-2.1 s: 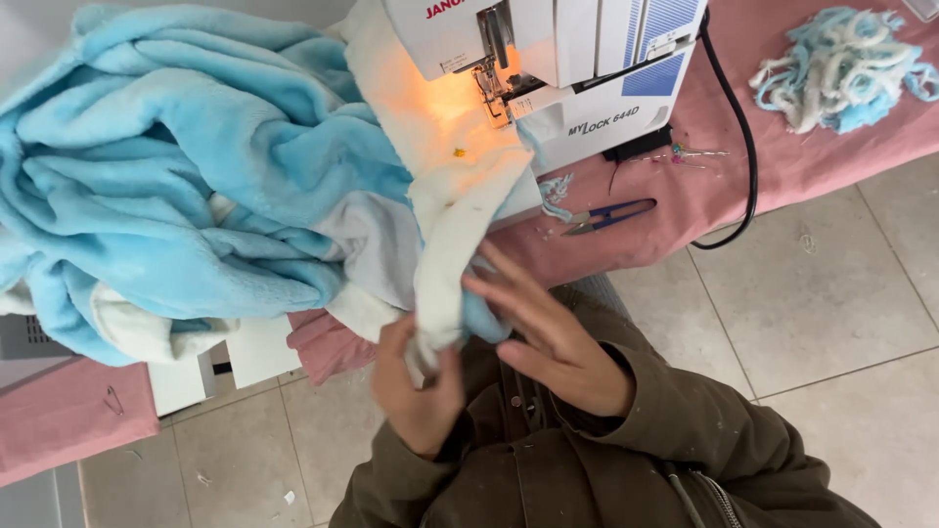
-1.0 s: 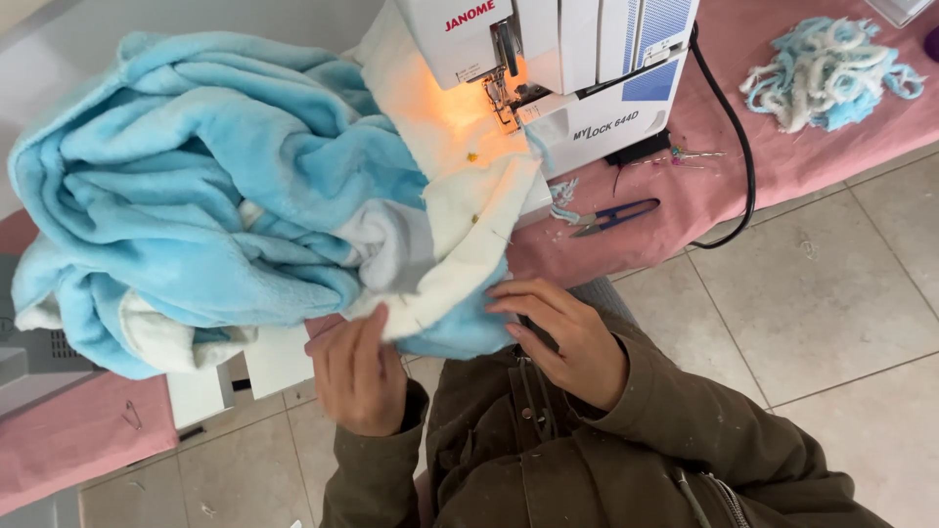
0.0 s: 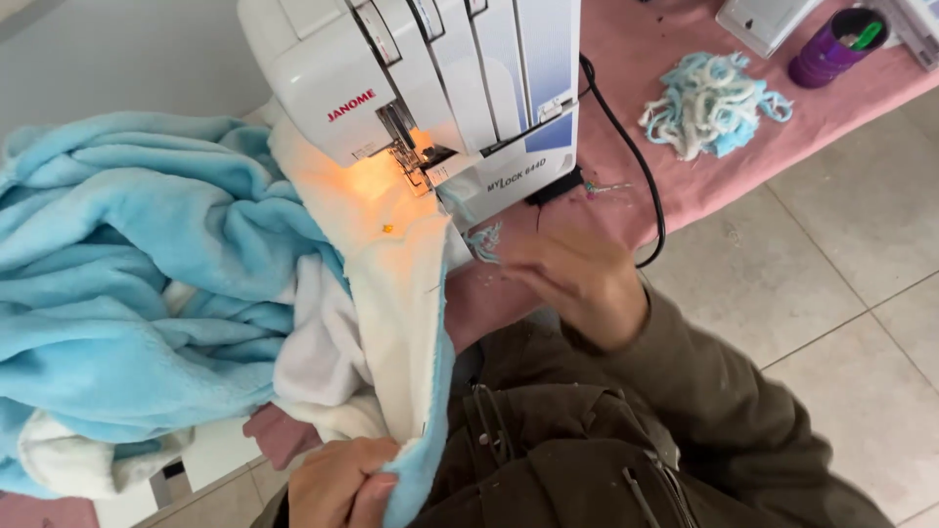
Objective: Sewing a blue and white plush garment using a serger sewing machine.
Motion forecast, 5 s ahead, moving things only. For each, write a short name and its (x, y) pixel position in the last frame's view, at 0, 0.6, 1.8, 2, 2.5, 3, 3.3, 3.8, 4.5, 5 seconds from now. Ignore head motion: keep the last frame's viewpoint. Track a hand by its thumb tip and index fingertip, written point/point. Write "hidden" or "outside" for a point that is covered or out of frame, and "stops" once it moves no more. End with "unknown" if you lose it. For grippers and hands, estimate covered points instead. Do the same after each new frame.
blue and white plush garment: (220, 301) (221, 299) (206, 234) (222, 220) (245, 216) (245, 213) (252, 212) (252, 215) (235, 221) (235, 236)
left hand: (396, 467)/(394, 456) (381, 493)/(381, 472) (393, 250)/(408, 206) (396, 256)/(419, 215) (402, 257)/(408, 235) (397, 247)/(418, 213) (394, 248)/(416, 218) (395, 246)/(413, 214) (369, 225)/(370, 210) (383, 241)/(368, 237)
right hand: (516, 275)/(513, 255) (451, 235)/(446, 221) (474, 265)/(469, 258) (472, 269)/(470, 263) (467, 270)/(472, 265) (465, 268)/(470, 263) (463, 266)/(467, 261) (460, 261)/(464, 255) (464, 260)/(460, 251) (469, 264)/(462, 251)

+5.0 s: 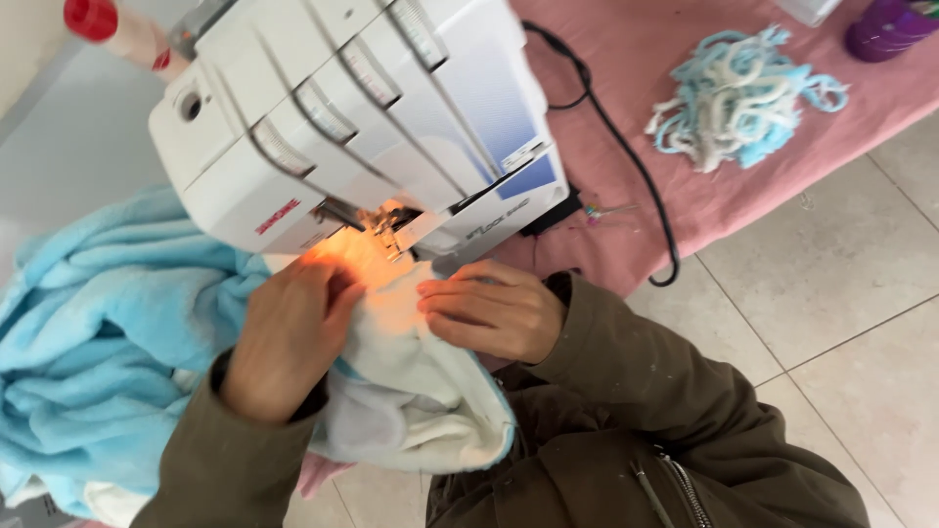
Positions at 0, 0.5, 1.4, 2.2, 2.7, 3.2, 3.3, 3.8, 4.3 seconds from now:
blue and white plush garment: (198, 330) (198, 303) (165, 316) (193, 296) (197, 300) (203, 301) (204, 302) (209, 299) (200, 305)
left hand: (365, 292)/(351, 288) (570, 199)/(578, 189) (385, 284)/(380, 263) (373, 297)/(378, 270) (365, 301)/(384, 270) (367, 296)/(380, 265) (367, 294)/(378, 261) (360, 291)/(379, 257) (356, 287)/(373, 254)
right hand: (448, 325)/(438, 315) (479, 321)/(450, 316) (448, 323)/(426, 307) (437, 324)/(429, 320) (436, 321)/(429, 313) (444, 317)/(431, 306) (441, 317)/(430, 305) (441, 312)/(427, 298) (449, 333)/(437, 329)

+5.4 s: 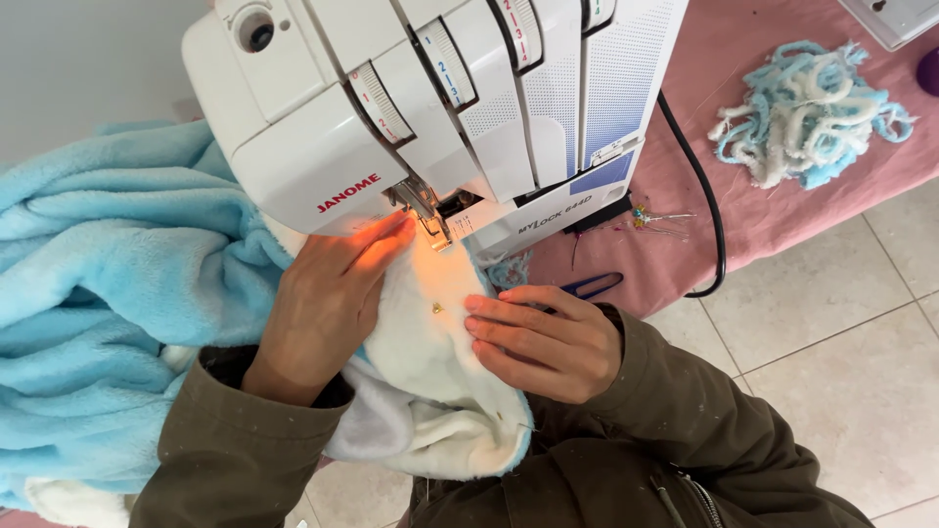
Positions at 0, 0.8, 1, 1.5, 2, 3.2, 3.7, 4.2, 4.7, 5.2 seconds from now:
blue and white plush garment: (213, 293) (214, 293) (216, 293) (214, 291) (201, 321) (217, 339) (177, 348) (204, 341) (223, 325) (206, 320)
left hand: (384, 264)/(408, 228) (369, 254)/(389, 219) (369, 250)/(385, 219) (366, 244)/(374, 217) (397, 301)/(419, 270) (594, 247)/(618, 209) (370, 302)/(299, 262) (384, 322)/(407, 272) (412, 314)/(430, 284) (371, 313)/(434, 288)
right hand: (490, 343)/(486, 338) (484, 330)/(473, 319) (484, 325)/(471, 312) (483, 320)/(467, 302) (490, 368)/(481, 367) (504, 389)/(496, 391) (482, 404)/(475, 401) (490, 408)/(498, 411) (496, 407)/(502, 409) (491, 421)/(487, 415)

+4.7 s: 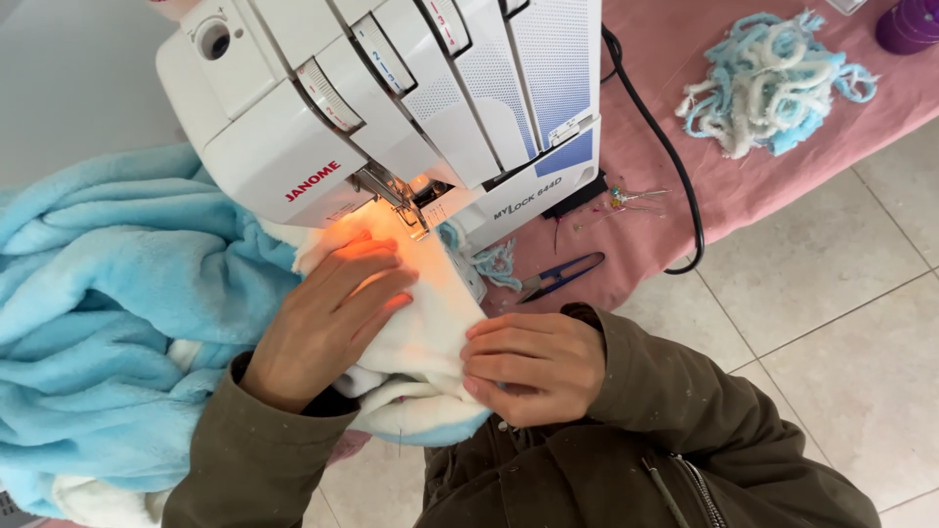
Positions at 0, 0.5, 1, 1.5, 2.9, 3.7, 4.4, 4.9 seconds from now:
blue and white plush garment: (220, 308) (205, 304) (208, 302) (155, 353) (187, 296) (222, 282) stops
left hand: (399, 300)/(412, 269) (361, 301)/(416, 273) (384, 316)/(422, 283) (473, 441)/(443, 366) (384, 301)/(416, 259) (371, 288)/(411, 249) (357, 285)/(397, 244) (354, 274)/(388, 237)
right hand: (477, 381)/(480, 379) (473, 394)/(466, 385) (468, 381)/(461, 375) (301, 308)/(256, 297) (469, 382)/(466, 376) (464, 365)/(473, 362) (465, 359)/(466, 351) (465, 346)/(464, 340)

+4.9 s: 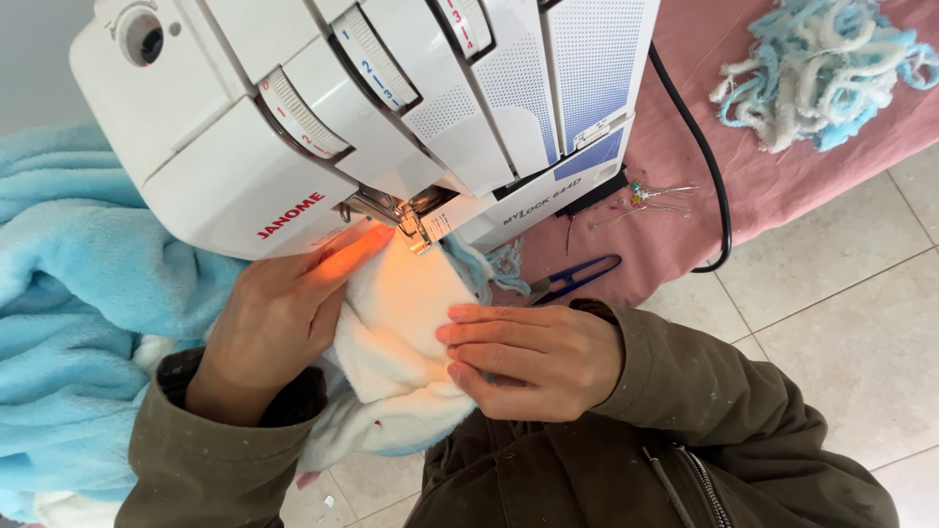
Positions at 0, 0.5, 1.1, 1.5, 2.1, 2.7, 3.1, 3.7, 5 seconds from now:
blue and white plush garment: (183, 301) (185, 298) (184, 305) (186, 308) (181, 311) (177, 311) (177, 308) (149, 328) (134, 385)
left hand: (340, 275)/(377, 235) (331, 268)/(366, 230) (330, 257)/(350, 231) (320, 255)/(336, 227) (311, 243)/(318, 229) (302, 231)/(315, 224) (294, 233)/(305, 222) (381, 398)/(372, 392) outside
right hand: (467, 365)/(467, 360) (470, 361)/(463, 350) (478, 358)/(462, 340) (491, 339)/(475, 342) (480, 327)/(460, 323) (469, 314)/(444, 305) (464, 316)/(434, 299) (441, 358)/(400, 344) (364, 404)/(330, 341)

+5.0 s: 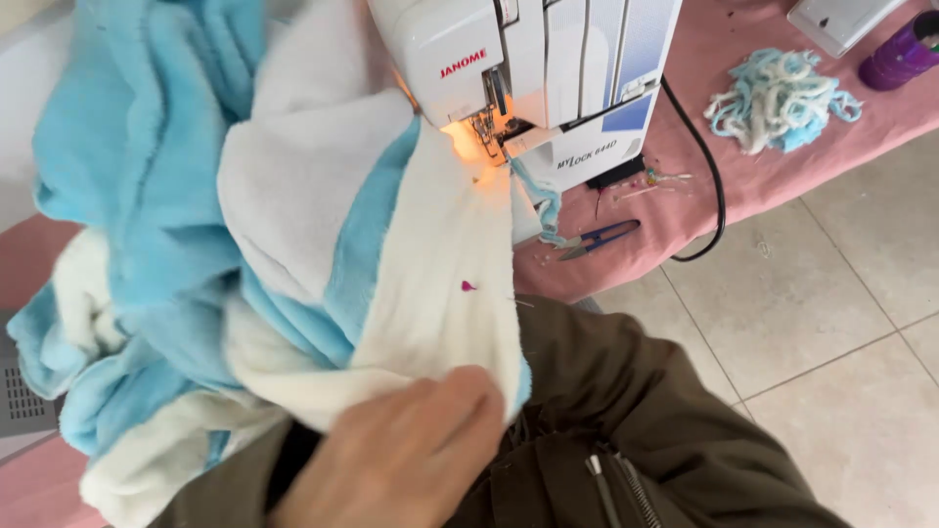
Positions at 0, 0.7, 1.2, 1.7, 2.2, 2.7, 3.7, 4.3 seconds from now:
blue and white plush garment: (271, 249) (275, 266) (259, 192) (292, 219) (338, 248) (308, 244) (304, 256) (349, 259)
left hand: (461, 436)/(482, 404) (500, 364)/(490, 335) (312, 296)/(282, 266) (167, 304)/(141, 271) (134, 348)/(124, 312) (180, 408)/(183, 369) (437, 298)/(453, 258) (516, 410)/(543, 373)
right hand: (411, 349)/(395, 283) (371, 279)/(345, 245) (393, 117)/(308, 120) (437, 192)/(374, 176) (569, 303)/(522, 286) (611, 302)/(555, 297) (565, 403)/(562, 386) (565, 319)/(533, 292)

